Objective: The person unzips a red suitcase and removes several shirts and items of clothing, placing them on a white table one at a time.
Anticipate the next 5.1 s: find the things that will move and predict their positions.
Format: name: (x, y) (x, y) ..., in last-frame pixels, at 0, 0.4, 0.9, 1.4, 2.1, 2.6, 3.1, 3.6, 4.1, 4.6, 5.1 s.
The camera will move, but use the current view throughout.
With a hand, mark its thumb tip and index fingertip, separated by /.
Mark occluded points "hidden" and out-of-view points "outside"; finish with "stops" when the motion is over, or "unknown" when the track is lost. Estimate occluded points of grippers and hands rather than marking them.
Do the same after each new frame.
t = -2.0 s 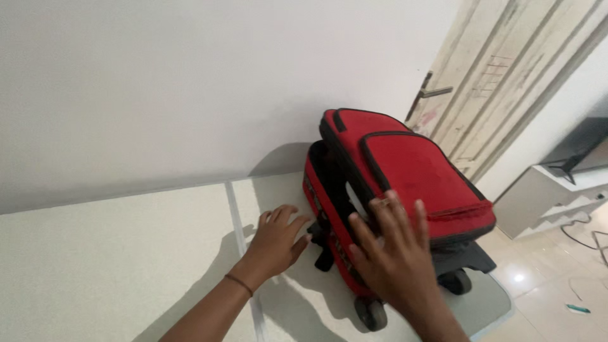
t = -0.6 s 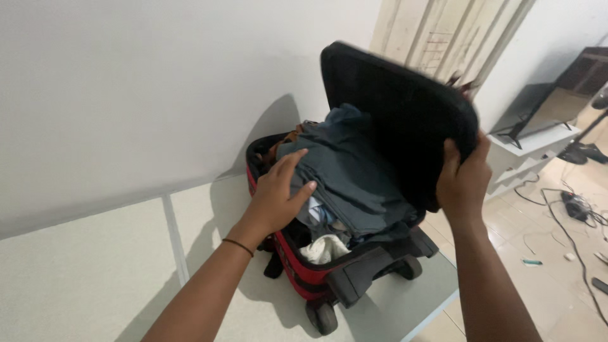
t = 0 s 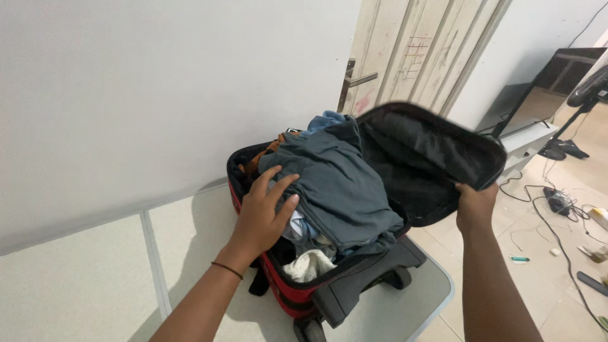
red suitcase: (347, 219) (335, 229) (330, 230) (309, 238) stops
bundle of gray and blue clothes: (328, 188) (328, 188) (328, 188) (319, 183) (306, 168) (289, 172) (254, 151) (215, 172) (239, 193) (171, 232) (73, 296)
left hand: (296, 197)/(296, 177) (295, 198)/(294, 179) (296, 197)/(296, 177) (292, 182)/(289, 173) (256, 114)/(261, 116) (243, 152)/(239, 145) (180, 118)/(191, 108) (77, 160)/(88, 152) (191, 189)/(207, 173) (68, 210)/(80, 199) outside
right hand: (457, 184)/(478, 165) (440, 213)/(439, 216) (412, 214)/(416, 221) (309, 188)/(315, 156) (329, 175)/(317, 137) (321, 158)/(317, 150) (286, 127)/(287, 112) (236, 183)/(228, 152) (222, 178)/(227, 170) (125, 211)/(119, 200) (102, 266)/(115, 224)

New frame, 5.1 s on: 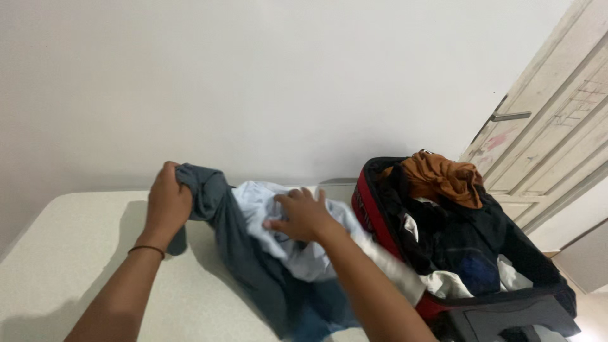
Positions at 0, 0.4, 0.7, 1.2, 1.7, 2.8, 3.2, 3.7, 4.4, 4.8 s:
bundle of gray and blue clothes: (275, 247) (267, 257) (252, 260) (170, 259) (165, 260) (171, 228) stops
bundle of orange, dark, white and striped clothes: (447, 209) (447, 209) (447, 209) (447, 209) (447, 209) (447, 209) (447, 209) (447, 209) (509, 185) (493, 181)
left hand: (185, 179)/(184, 173) (214, 238)/(217, 212) (266, 257)/(251, 204) (173, 261)/(182, 212) (219, 252)/(202, 212) (244, 232)/(235, 198) (340, 215)/(339, 193) (420, 217)/(411, 172) (428, 224)/(429, 166) (423, 204)/(420, 185)
right hand: (265, 227)/(274, 196) (298, 244)/(301, 209) (286, 224)/(288, 204) (210, 218)/(219, 201) (230, 282)/(232, 239) (280, 219)/(287, 194) (363, 197)/(367, 169) (438, 235)/(466, 172) (448, 213)/(483, 168) (454, 194)/(469, 168)

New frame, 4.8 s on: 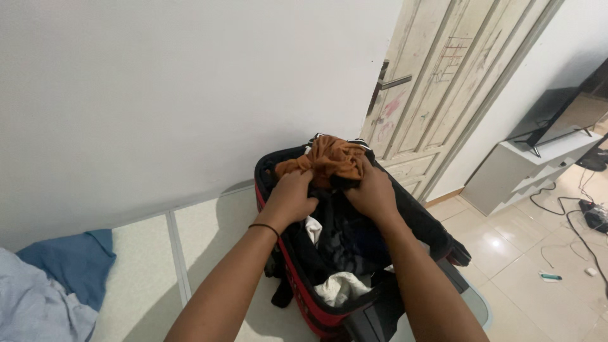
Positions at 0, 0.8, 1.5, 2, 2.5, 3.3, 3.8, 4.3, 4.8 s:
bundle of orange, dark, white and striped clothes: (331, 185) (283, 145) (177, 180) (196, 233) (207, 241) (128, 224) (154, 227) (120, 202) outside
left hand: (314, 201)/(310, 180) (253, 152)/(250, 124) (117, 170)/(100, 133) (154, 226)/(161, 206) (196, 222)/(165, 199) (97, 182)/(57, 160) (119, 199)/(78, 174) (95, 173)/(48, 155) outside
right hand: (341, 184)/(352, 155) (290, 125)/(309, 93) (168, 153)/(187, 114) (206, 253)/(222, 179) (232, 275)/(211, 203) (151, 259)/(146, 173) (235, 230)/(188, 189) (217, 191)/(185, 150) (73, 166)/outside

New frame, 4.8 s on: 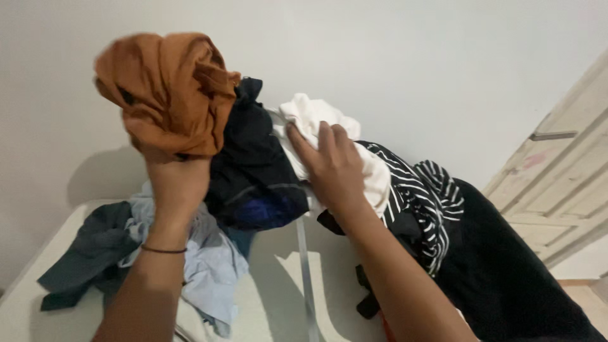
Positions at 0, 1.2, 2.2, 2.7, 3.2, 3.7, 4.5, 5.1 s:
bundle of orange, dark, white and striped clothes: (257, 157) (200, 217) (183, 236) (182, 242) (174, 232) (195, 221) stops
bundle of black and green clothes: hidden hidden (412, 248) (412, 248) (412, 248) (412, 248) (430, 244) (438, 244)
left hand: (212, 132)/(179, 109) (168, 218)/(159, 184) (168, 230)/(173, 192) (192, 227)/(185, 199) (221, 216)/(211, 199) (334, 218)/(324, 215) (417, 292)/(418, 268) (428, 247)/(429, 200)
right hand: (309, 150)/(289, 124) (245, 203)/(256, 184) (237, 209)/(239, 180) (222, 227)/(234, 185) (237, 225)/(251, 187) (400, 211)/(407, 185) (450, 287)/(430, 233) (479, 218)/(500, 193)

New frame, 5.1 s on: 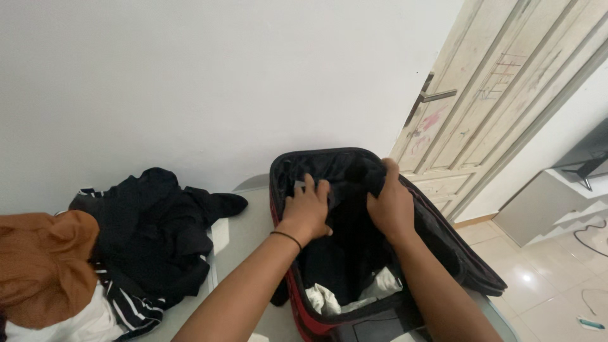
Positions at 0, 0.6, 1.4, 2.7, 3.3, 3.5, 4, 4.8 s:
bundle of black and green clothes: (347, 223) (346, 225) (339, 225) (352, 168) (207, 129) (97, 154) (87, 228) (47, 237)
left hand: (328, 233)/(321, 183) (327, 253)/(306, 196) (324, 247)/(309, 231) (324, 173)/(303, 144) (119, 139)/(70, 94) outside outside (218, 224)/(221, 206)
right hand: (369, 192)/(383, 162) (348, 258)/(369, 198) (358, 248)/(366, 194) (381, 169)/(386, 168) (192, 139)/(200, 137) (69, 161)/(97, 147) (55, 219)/(96, 228) (293, 215)/(300, 204)

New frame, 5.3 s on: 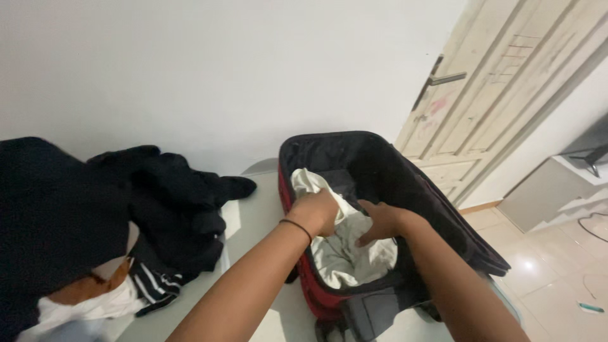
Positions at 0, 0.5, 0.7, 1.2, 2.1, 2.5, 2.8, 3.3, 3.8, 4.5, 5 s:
off-white printed shirt: (347, 237) (357, 237) (355, 243) (341, 180) outside outside outside outside outside outside outside
left hand: (327, 230)/(326, 213) (330, 254)/(332, 212) (329, 254)/(323, 241) (318, 156)/(318, 133) outside outside outside outside outside outside outside
right hand: (358, 249)/(360, 200) (370, 274)/(360, 221) (372, 270)/(361, 238) (365, 175)/(367, 140) (50, 172)/(57, 159) outside/(38, 183) (1, 211)/(20, 178) (10, 216)/(48, 164) (26, 225)/(64, 190) (35, 229)/(72, 196) (50, 217)/(79, 191)

